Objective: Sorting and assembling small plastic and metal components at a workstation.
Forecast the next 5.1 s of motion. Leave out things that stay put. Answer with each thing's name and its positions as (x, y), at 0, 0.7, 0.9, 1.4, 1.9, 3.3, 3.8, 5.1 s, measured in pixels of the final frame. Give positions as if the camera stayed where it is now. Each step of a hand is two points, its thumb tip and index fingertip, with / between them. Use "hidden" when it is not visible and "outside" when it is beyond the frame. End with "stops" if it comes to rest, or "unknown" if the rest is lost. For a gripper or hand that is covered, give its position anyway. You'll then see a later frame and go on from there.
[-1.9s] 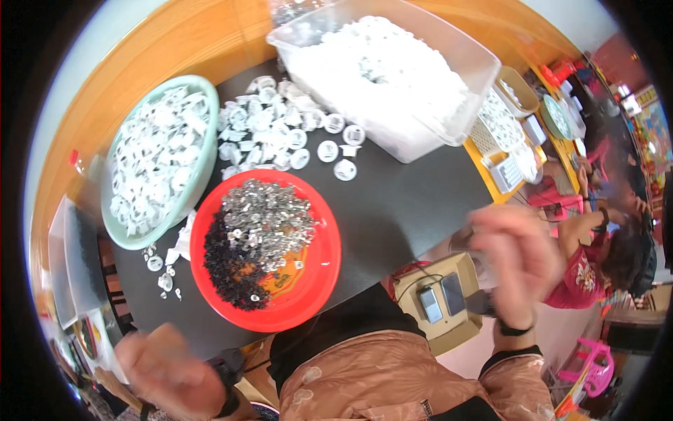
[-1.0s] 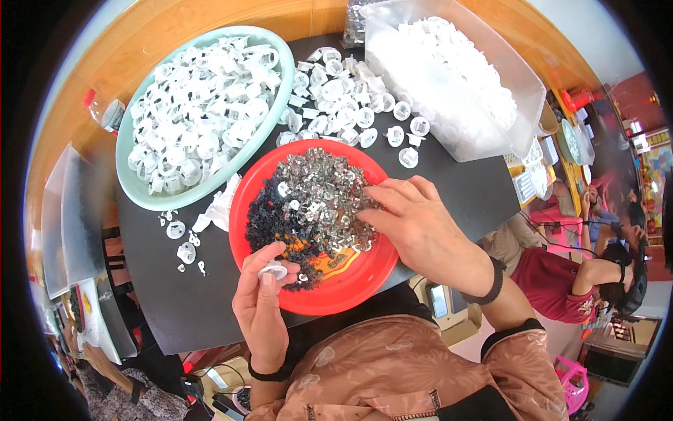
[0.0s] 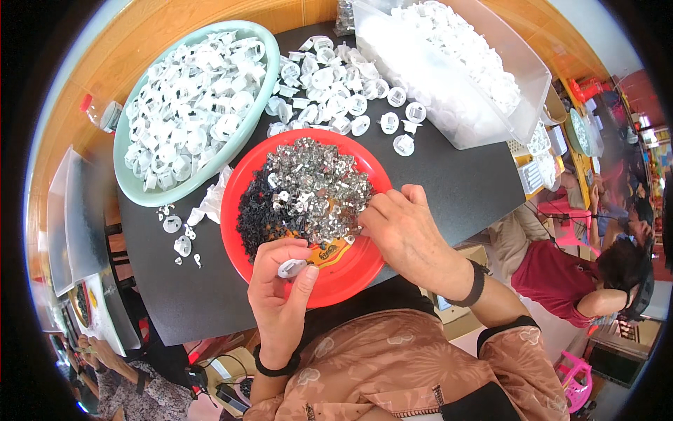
white round plastic cap: (291, 268) (320, 257) (320, 257) (308, 257) (304, 260) (320, 258) (336, 254) hidden
small metal clip: hidden (345, 242) (346, 240) (340, 240) (337, 239) (337, 230) (348, 223) hidden
left hand: (313, 269)/(306, 254) (333, 249)/(334, 237) (336, 249)/(332, 246) (327, 249)/(327, 248) (326, 247)/(326, 246) (334, 246)/(340, 247) (317, 243)/(345, 227) (317, 258)/(312, 253)
right hand: (377, 230)/(373, 225) (360, 235)/(364, 234) (356, 233)/(359, 230) (356, 238)/(355, 227) (348, 238)/(344, 235) (351, 231)/(342, 237) (360, 226)/(356, 231) (359, 251)/(350, 242)

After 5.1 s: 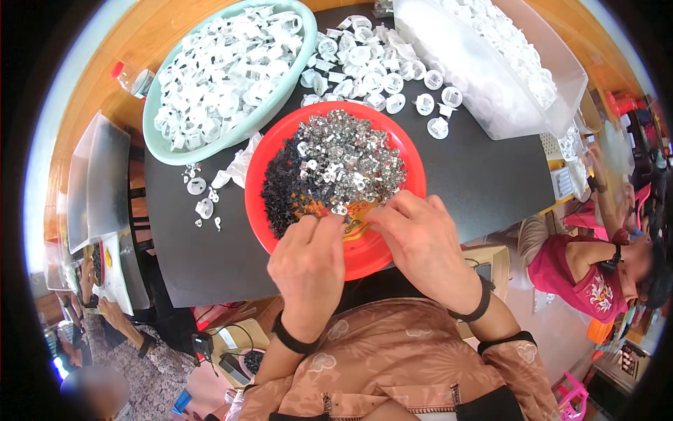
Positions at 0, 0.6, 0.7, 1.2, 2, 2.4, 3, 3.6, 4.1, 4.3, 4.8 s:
white round plastic cap: hidden (329, 248) (325, 246) (324, 242) (336, 232) (339, 228) (329, 194) (316, 152) hidden hidden hidden
small metal clip: hidden (366, 230) (364, 231) (358, 228) (342, 233) hidden hidden hidden hidden hidden hidden
left hand: (339, 230)/(335, 223) (358, 235)/(360, 233) (354, 233)/(357, 234) (348, 226)/(354, 232) (310, 218)/(339, 210) (318, 223)/(336, 212) (334, 228)/(333, 222) (343, 239)/(354, 224) (337, 247)/(347, 237) (342, 244)/(350, 235) (359, 245)/(366, 231)
right hand: (383, 227)/(375, 216) (382, 232)/(376, 220) (380, 233)/(376, 221) (376, 231)/(375, 221) (360, 242)/(364, 232) (352, 245)/(353, 230) (351, 248)/(349, 233) (328, 149)/(340, 148) (452, 122)/(454, 121) (450, 138)/(451, 123) (447, 134)/(449, 122)

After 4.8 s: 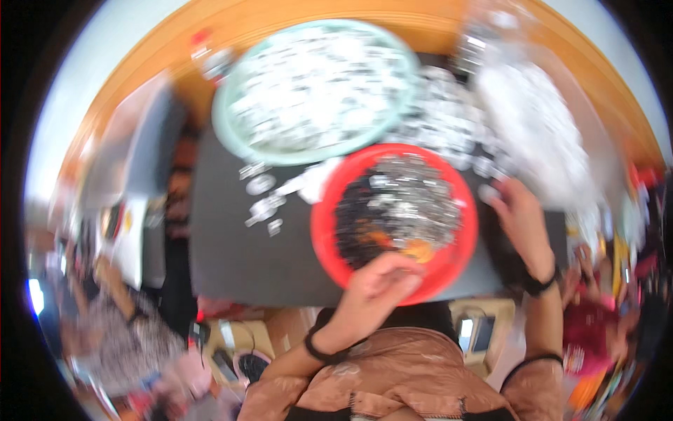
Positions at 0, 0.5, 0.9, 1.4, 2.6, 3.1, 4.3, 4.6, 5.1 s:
white round plastic cap: (489, 194) (503, 209) (422, 272) (410, 259) (419, 275) (409, 272) (410, 268) stops
small metal clip: hidden hidden hidden hidden (423, 266) hidden (418, 268) (409, 271) (411, 267)
left hand: (414, 280)/(421, 269) (427, 280)/(429, 262) (410, 278)/(422, 253) (401, 270)/(409, 243) (409, 267)/(418, 259) (418, 275)/(420, 264) (420, 286)/(400, 236) (411, 282)/(394, 238) (412, 282)/(400, 241)
right hand: (497, 198)/(500, 188) (511, 207)/(508, 210) (438, 260)/(412, 266) (425, 259)/(425, 261) (437, 269)/(434, 257) (437, 280)/(425, 263) (430, 271)/(435, 265) (416, 277)/(418, 269) (419, 269)/(416, 259)

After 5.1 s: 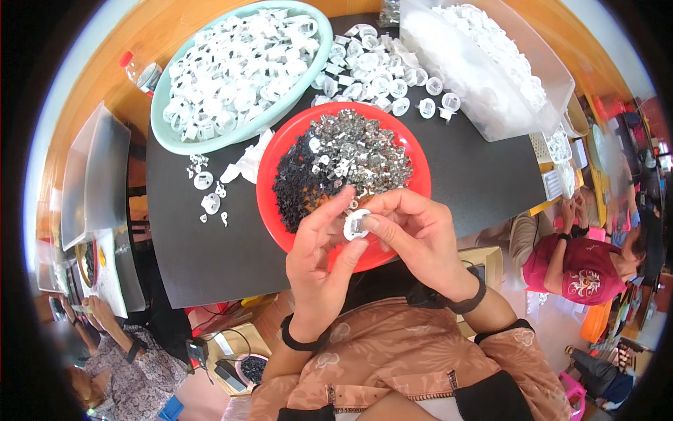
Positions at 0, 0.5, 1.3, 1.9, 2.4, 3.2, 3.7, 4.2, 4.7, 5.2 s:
white round plastic cap: (356, 224) (343, 223) (295, 221) (334, 236) (377, 241) (388, 243) (394, 227) (393, 231) (385, 227) hidden
left hand: (367, 241)/(341, 199) (339, 230)/(347, 204) (285, 232)/(288, 199) (346, 241)/(342, 221) (381, 234)/(383, 221) (380, 229)/(392, 221) (376, 227)/(389, 204) (384, 242)/(386, 214) (385, 241)/(387, 215) (362, 239)/(372, 221)
right hand: (370, 225)/(364, 215) (367, 226)/(361, 215) (386, 215)/(377, 209) (383, 215)/(387, 212) (403, 228)/(394, 229) (410, 230)/(418, 222) (411, 238)/(421, 227) (404, 245)/(411, 228) (401, 242)/(404, 232) outside

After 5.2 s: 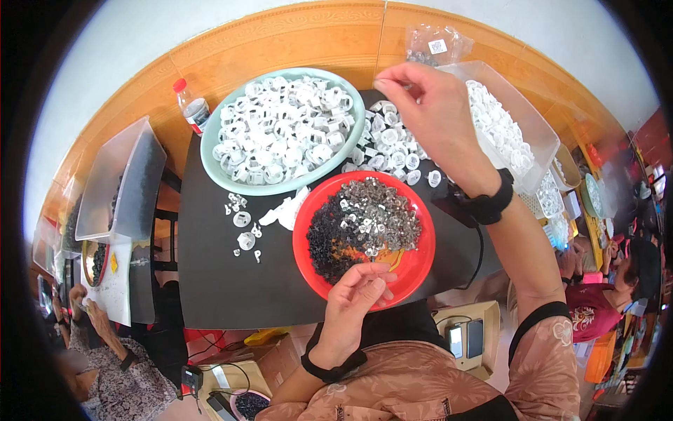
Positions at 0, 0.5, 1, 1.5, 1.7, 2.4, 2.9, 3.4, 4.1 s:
white round plastic cap: (434, 178) (434, 178) (406, 236) (323, 259) (337, 268) (359, 280) (375, 273) (376, 268) (374, 266)
left hand: (378, 280)/(386, 267) (380, 283)/(389, 274) (385, 274)/(378, 242) (307, 261)/(316, 236) (323, 262)/(334, 245) (372, 274)/(370, 269) (365, 271)/(378, 260) (363, 268)/(373, 248) (362, 268)/(374, 247)
right hand: (386, 84)/(386, 86) (440, 174)/(440, 172) (416, 231)/(415, 235) (395, 263)/(394, 255) (388, 274)/(387, 265) (392, 273)/(393, 265) (396, 262)/(401, 257) (389, 274)/(390, 269) (392, 283)/(386, 268)

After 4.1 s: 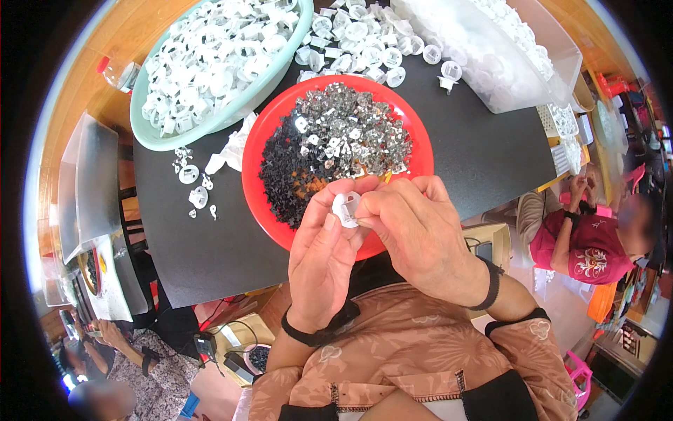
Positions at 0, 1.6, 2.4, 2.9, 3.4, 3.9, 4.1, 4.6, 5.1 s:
white round plastic cap: (348, 208) (337, 220) (270, 228) (288, 228) (316, 232) (334, 229) (337, 230) (358, 208) (361, 208)
small metal clip: hidden hidden hidden hidden (350, 210) (366, 216) (374, 217) (371, 209) hidden
left hand: (332, 213)/(347, 180) (336, 225)/(345, 179) (260, 235)/(262, 193) (274, 228)/(288, 200) (330, 228)/(331, 216) (354, 224)/(357, 223) (356, 221)/(363, 225) (346, 210)/(366, 179) (356, 218)/(366, 179)
right hand: (377, 228)/(365, 209) (370, 219)/(365, 206) (408, 191)/(393, 181) (368, 201)/(348, 189) (366, 209)/(367, 205) (384, 216)/(383, 209) (394, 219)/(396, 210) (389, 218)/(396, 207) (382, 220)/(388, 206)

